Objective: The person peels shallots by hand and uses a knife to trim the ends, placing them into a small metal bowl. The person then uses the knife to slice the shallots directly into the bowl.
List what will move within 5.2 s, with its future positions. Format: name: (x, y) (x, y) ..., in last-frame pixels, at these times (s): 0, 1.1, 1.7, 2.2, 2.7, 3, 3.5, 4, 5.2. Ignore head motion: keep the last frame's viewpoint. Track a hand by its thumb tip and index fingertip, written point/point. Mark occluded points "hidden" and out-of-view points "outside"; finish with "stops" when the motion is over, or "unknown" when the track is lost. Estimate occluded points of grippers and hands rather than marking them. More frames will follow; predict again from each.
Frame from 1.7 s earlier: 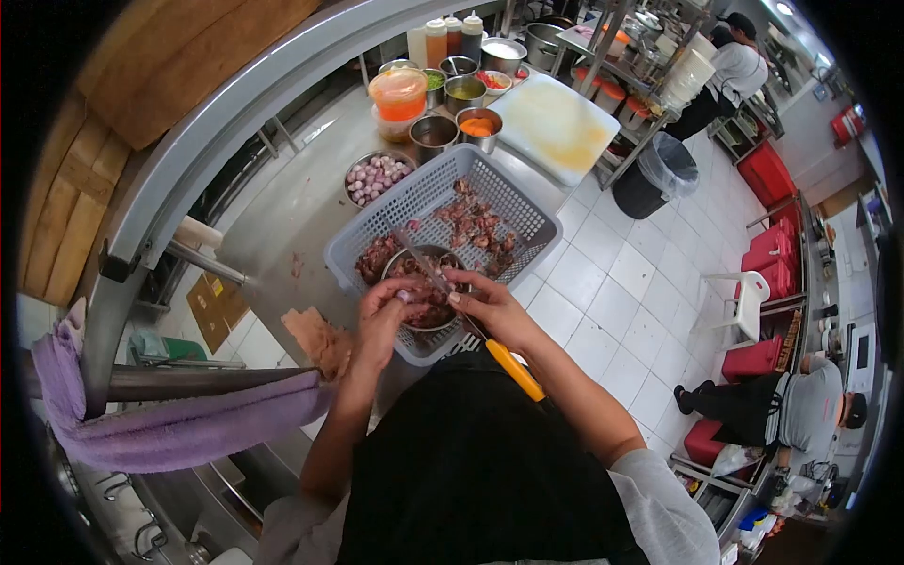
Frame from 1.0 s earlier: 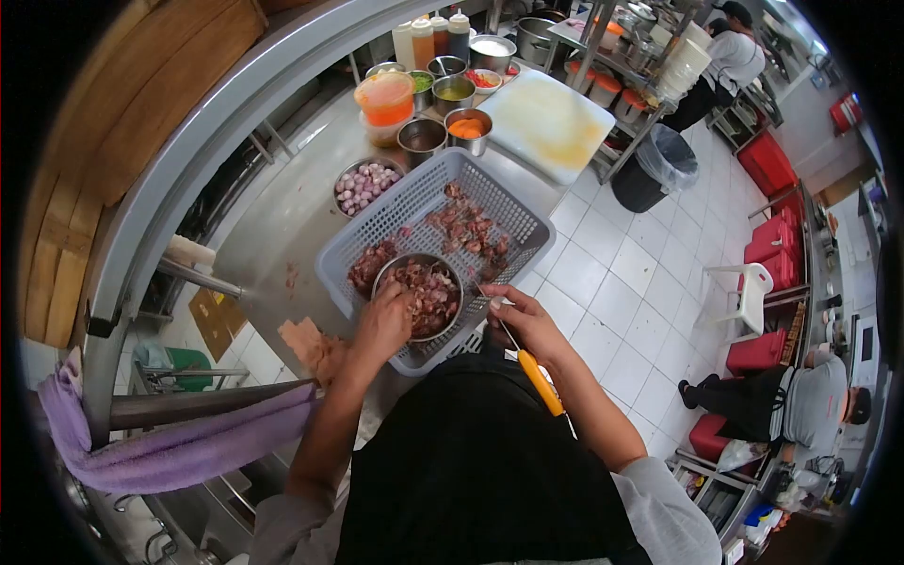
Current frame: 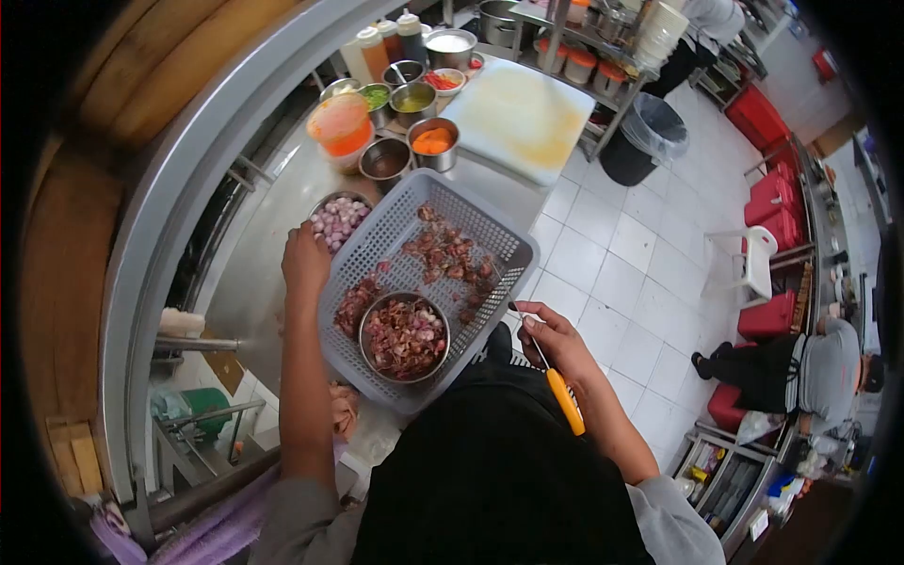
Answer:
yellow-handled knife: (531, 339) (565, 350) (508, 353) (415, 404) (401, 407) (411, 394) (436, 381) (413, 392) (397, 395)
small purple shallot: hidden hidden (442, 307) (426, 335) (408, 364) (397, 383) (391, 380) hidden hidden
left hand: (316, 240)/(310, 225) (462, 275)/(468, 260) (449, 311)/(454, 296) (395, 382)/(392, 368) (399, 397)/(392, 375) (388, 391)/(388, 370) (379, 379)/(380, 359) (382, 376)/(383, 357) (387, 387)/(383, 368)
right hand: (526, 320)/(514, 309) (567, 343)/(555, 329) (510, 358)/(504, 329) (419, 422)/(414, 372) (403, 422)/(414, 392) (408, 393)/(414, 387) (417, 362)/(424, 357) (409, 404)/(406, 366) (399, 409)/(406, 379)

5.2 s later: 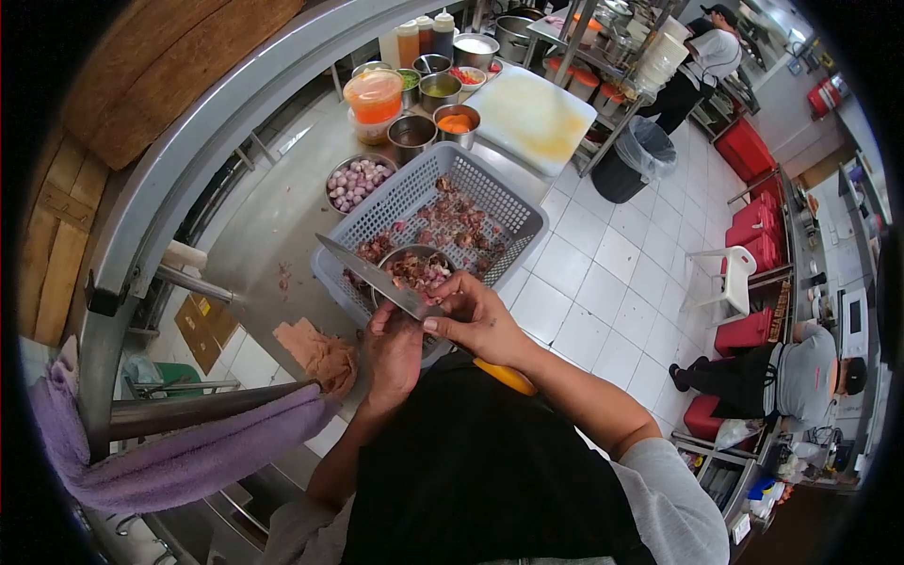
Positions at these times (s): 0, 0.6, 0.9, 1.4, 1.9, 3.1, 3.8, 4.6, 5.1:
yellow-handled knife: (427, 314) (444, 305) (465, 304) (449, 310) (438, 317) (456, 316) (456, 319) (453, 319) (461, 313)
left hand: (412, 311)/(410, 293) (414, 302)/(411, 287) (402, 298)/(400, 282) (401, 292)/(409, 274) (402, 299)/(406, 273) (407, 304)/(411, 284) stops
right hand: (428, 326)/(436, 299) (446, 293)/(444, 298) (455, 282)/(453, 285) (441, 310)/(439, 282) (433, 329)/(429, 287) (451, 307)/(432, 290) (451, 312)/(431, 289) (448, 313)/(428, 287) (457, 304)/(432, 287)

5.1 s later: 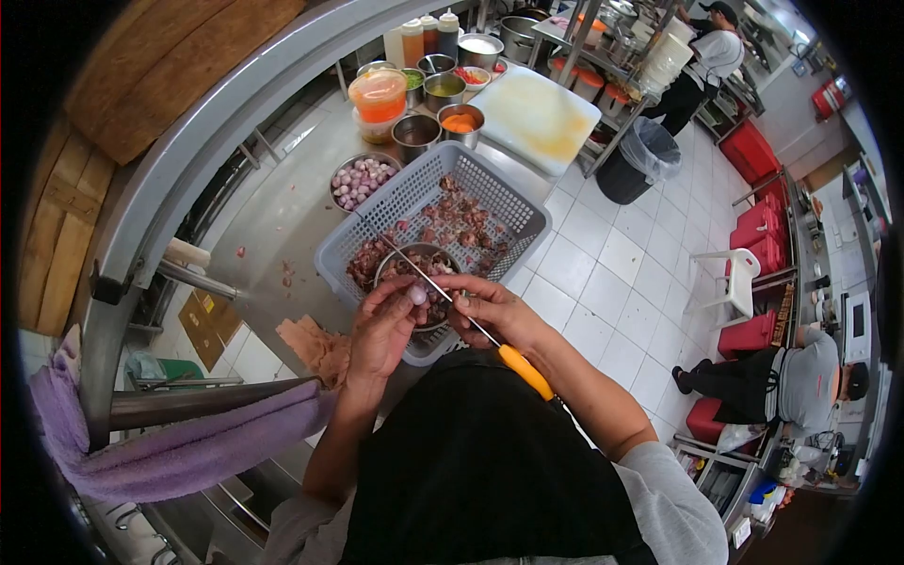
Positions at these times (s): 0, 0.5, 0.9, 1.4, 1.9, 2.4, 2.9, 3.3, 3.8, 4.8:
yellow-handled knife: (462, 311) (457, 310) (470, 288) (442, 313) (436, 313) (436, 315) (454, 304) (440, 314) (439, 319) (458, 312)
right hand: (458, 301)/(434, 284) (454, 302)/(430, 285) (471, 279)/(449, 263) (439, 318)/(426, 281) (434, 324)/(420, 285) (438, 324)/(424, 289) (451, 304)/(435, 279) (438, 321)/(424, 290) (439, 332)/(425, 291) (453, 311)/(438, 278)

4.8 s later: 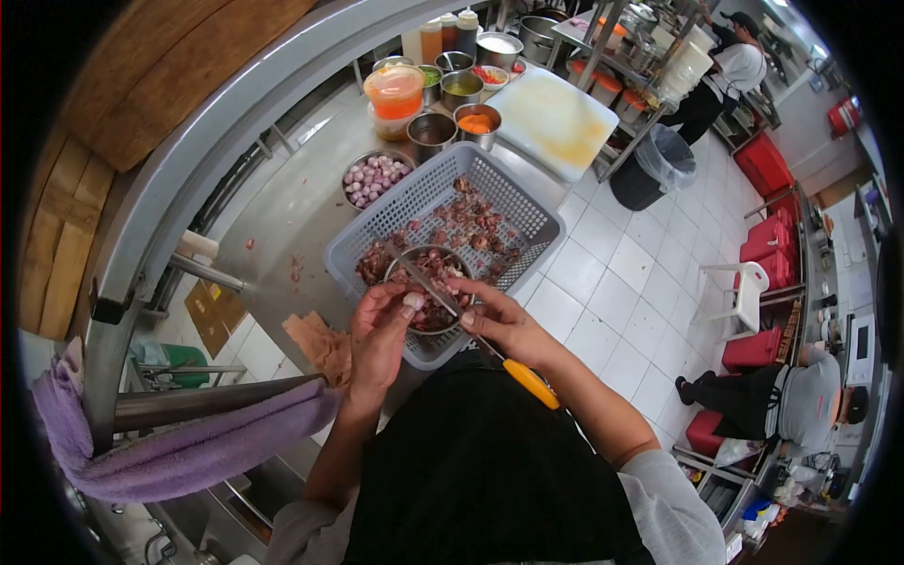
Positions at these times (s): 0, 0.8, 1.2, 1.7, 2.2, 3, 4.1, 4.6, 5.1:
yellow-handled knife: (468, 321) (458, 328) (477, 316) (463, 319) (477, 331) (479, 312) (576, 307) (567, 295) (557, 293)
small purple shallot: (414, 301) (417, 304) (413, 304) (339, 252) (359, 160) hidden hidden hidden hidden
left hand: (409, 308)/(405, 289) (410, 308)/(409, 288) (407, 308)/(408, 287) (340, 254)/(336, 243) (358, 159)/(356, 150) (366, 163)/(364, 164) (487, 224)/(493, 214) (489, 232)/(487, 224) (446, 236)/(449, 228)
right hand: (463, 321)/(449, 285) (457, 325)/(435, 301) (472, 301)/(453, 277) (457, 325)/(451, 284) (468, 333)/(462, 295) (477, 316)/(463, 282) (586, 300)/(559, 286) (576, 283)/(545, 270) (556, 269)/(539, 254)

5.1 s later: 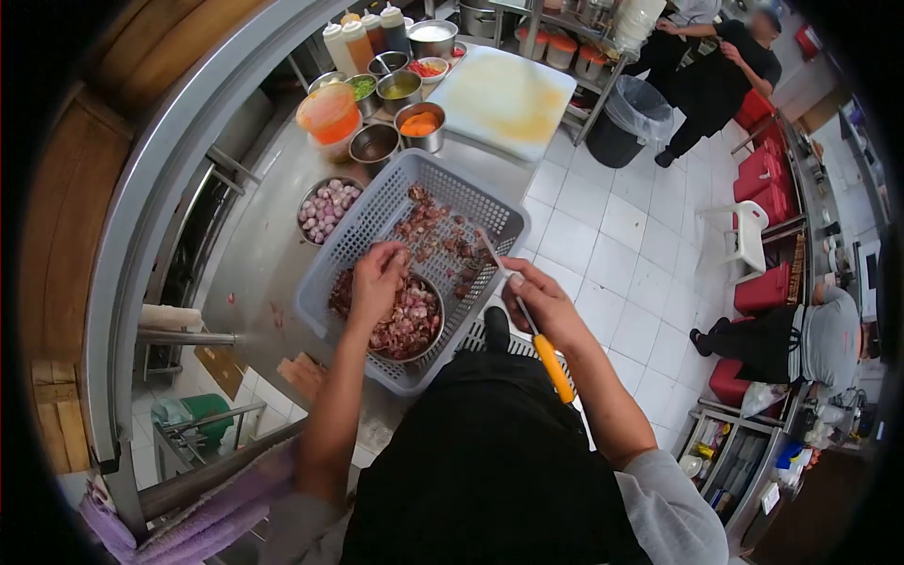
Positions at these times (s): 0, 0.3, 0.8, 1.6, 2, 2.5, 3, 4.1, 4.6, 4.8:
yellow-handled knife: (520, 304) (544, 304) (488, 326) (417, 355) (405, 361) (418, 350) (434, 342) (402, 363) (405, 355) (417, 348)
small purple shallot: hidden hidden (424, 284) (392, 352) (392, 349) (391, 345) (386, 349) hidden (394, 350) (395, 340)
left hand: (402, 259)/(404, 248) (454, 253)/(459, 239) (430, 287)/(432, 271) (380, 345)/(383, 323) (381, 348)/(375, 329) (385, 350)/(384, 331) (379, 350)/(377, 332) (383, 351)/(376, 332) (388, 352)/(384, 332) (391, 347)/(390, 326)
right hand: (513, 280)/(495, 264) (546, 287)/(526, 277) (481, 318)/(471, 288) (416, 364)/(402, 326) (407, 373)/(399, 334) (411, 340)/(410, 337) (417, 322)/(422, 323) (404, 376)/(398, 337) (402, 355)/(408, 339) (407, 332)/(411, 333)

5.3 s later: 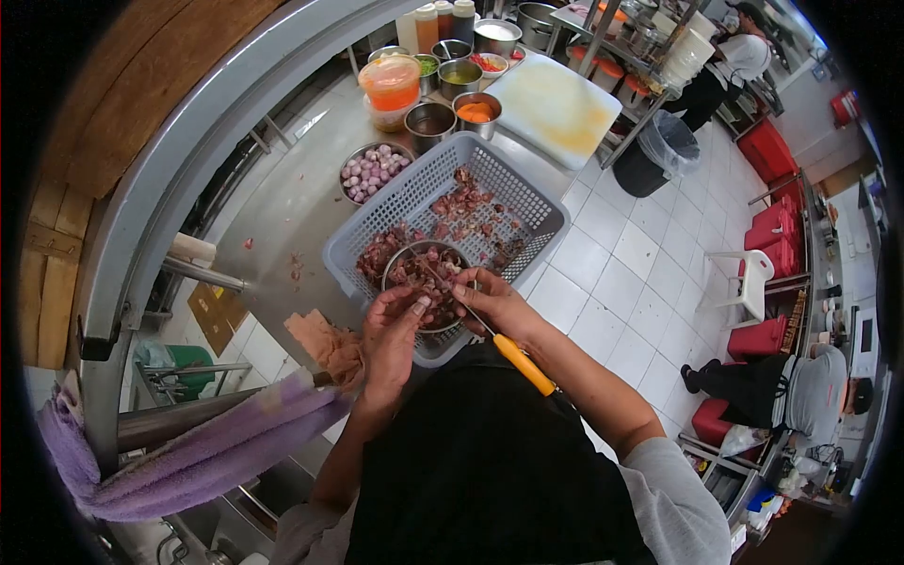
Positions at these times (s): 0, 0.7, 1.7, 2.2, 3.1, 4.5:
yellow-handled knife: (469, 308) (446, 317) (466, 317) (467, 316) (455, 316) (468, 315)
right hand: (457, 287)/(459, 289) (445, 328)/(437, 293) (461, 305)/(444, 290) (463, 302)/(446, 291) (453, 321)/(441, 283) (465, 306)/(443, 284)

